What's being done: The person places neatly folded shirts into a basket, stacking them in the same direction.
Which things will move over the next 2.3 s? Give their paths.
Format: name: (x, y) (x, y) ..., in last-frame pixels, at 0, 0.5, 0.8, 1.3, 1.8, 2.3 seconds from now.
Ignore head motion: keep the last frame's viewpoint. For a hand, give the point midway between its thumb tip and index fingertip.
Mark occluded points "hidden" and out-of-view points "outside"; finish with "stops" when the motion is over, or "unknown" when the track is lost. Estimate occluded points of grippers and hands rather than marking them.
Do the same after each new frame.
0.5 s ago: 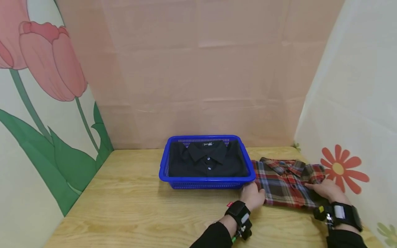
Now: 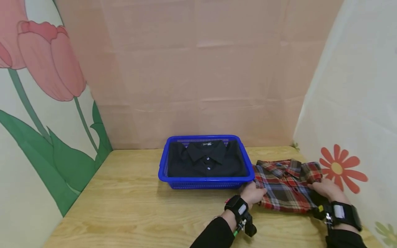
folded red plaid shirt: (288, 185) (291, 180) (293, 175) (295, 166) (289, 160) (283, 155)
left hand: (270, 183) (281, 179) (282, 174) (284, 169) (278, 159) (264, 150)

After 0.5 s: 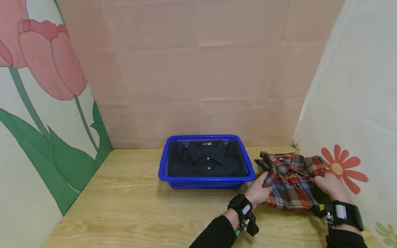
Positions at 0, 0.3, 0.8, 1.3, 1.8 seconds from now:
folded red plaid shirt: (291, 180) (294, 175) (295, 167) (289, 160) (283, 155)
left hand: (281, 179) (282, 174) (284, 169) (278, 159) (264, 150)

